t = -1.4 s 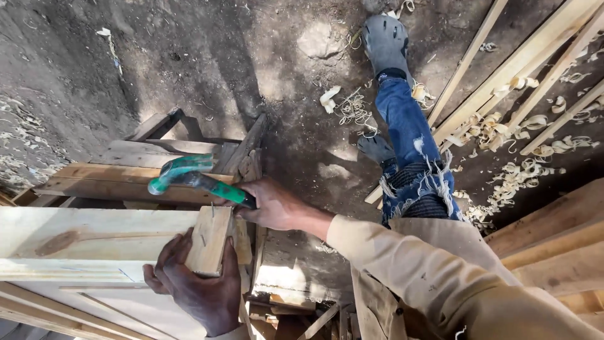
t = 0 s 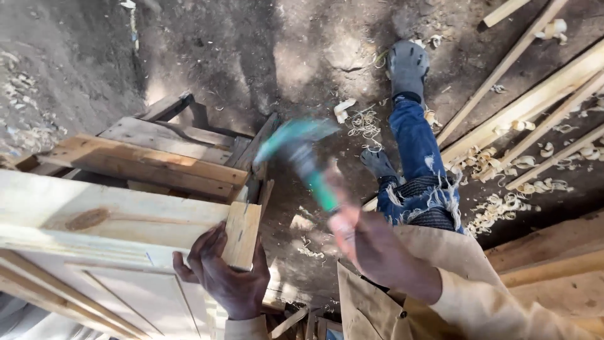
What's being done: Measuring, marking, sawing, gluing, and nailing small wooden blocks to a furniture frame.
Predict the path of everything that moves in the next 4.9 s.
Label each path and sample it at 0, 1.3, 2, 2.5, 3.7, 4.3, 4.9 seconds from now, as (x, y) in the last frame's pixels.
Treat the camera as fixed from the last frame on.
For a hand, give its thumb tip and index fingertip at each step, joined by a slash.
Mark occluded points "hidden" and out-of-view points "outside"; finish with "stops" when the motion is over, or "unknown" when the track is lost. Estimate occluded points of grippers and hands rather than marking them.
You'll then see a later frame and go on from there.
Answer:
green claw hammer: (310, 170) (267, 210) (276, 215) (278, 228) (328, 197) (305, 217) (262, 234)
paneled wooden furniture frame: (109, 260) (109, 260) (111, 273) (109, 282) (114, 272) (120, 270) (109, 282)
small wooden block: (241, 235) (233, 243) (236, 248) (233, 252) (231, 248) (230, 254) (219, 254)
left hand: (255, 236)/(226, 236) (252, 244)/(218, 242) (263, 246)/(214, 243) (250, 258)/(212, 250) (253, 261)/(213, 252) (199, 303)/(178, 246) (130, 251)/(172, 238)
right hand: (328, 234)/(321, 235) (317, 239)/(293, 206) (319, 249)/(297, 212) (330, 275)/(307, 229) (345, 276)/(328, 281) (335, 271)/(339, 216) (314, 276)/(289, 235)

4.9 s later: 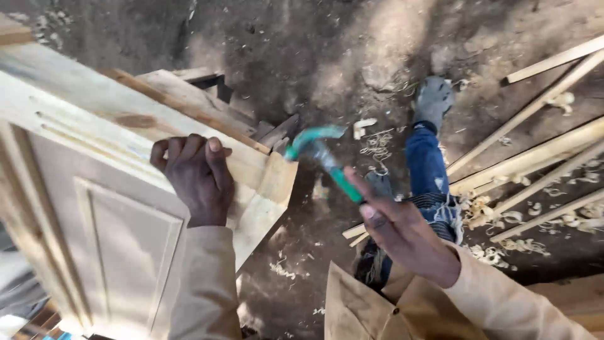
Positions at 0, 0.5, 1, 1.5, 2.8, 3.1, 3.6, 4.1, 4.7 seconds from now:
green claw hammer: (330, 165) (306, 205) (302, 233) (291, 210) (321, 226) (331, 214) (326, 183) (404, 214) outside
paneled wooden furniture frame: (123, 203) (88, 238) (78, 246) (75, 245) (122, 230) (123, 228) (123, 217) (73, 278) (81, 310)
small wooden block: (277, 179) (264, 191) (252, 190) (253, 189) (279, 188) (279, 186) (285, 181) (280, 197) (258, 243)
left hand: (209, 140)/(233, 155) (198, 152)/(215, 154) (196, 151)/(212, 158) (195, 153)/(211, 156) (212, 151)/(217, 162) (217, 149)/(222, 161) (230, 139)/(224, 156) (228, 163)/(221, 168) (225, 301)/(200, 294)
right hand: (373, 214)/(356, 172) (339, 262)/(325, 213) (330, 290)/(323, 245) (320, 263)/(310, 212) (348, 288)/(335, 235) (359, 270)/(349, 220) (375, 194)/(357, 160) (416, 260)/(407, 221) outside

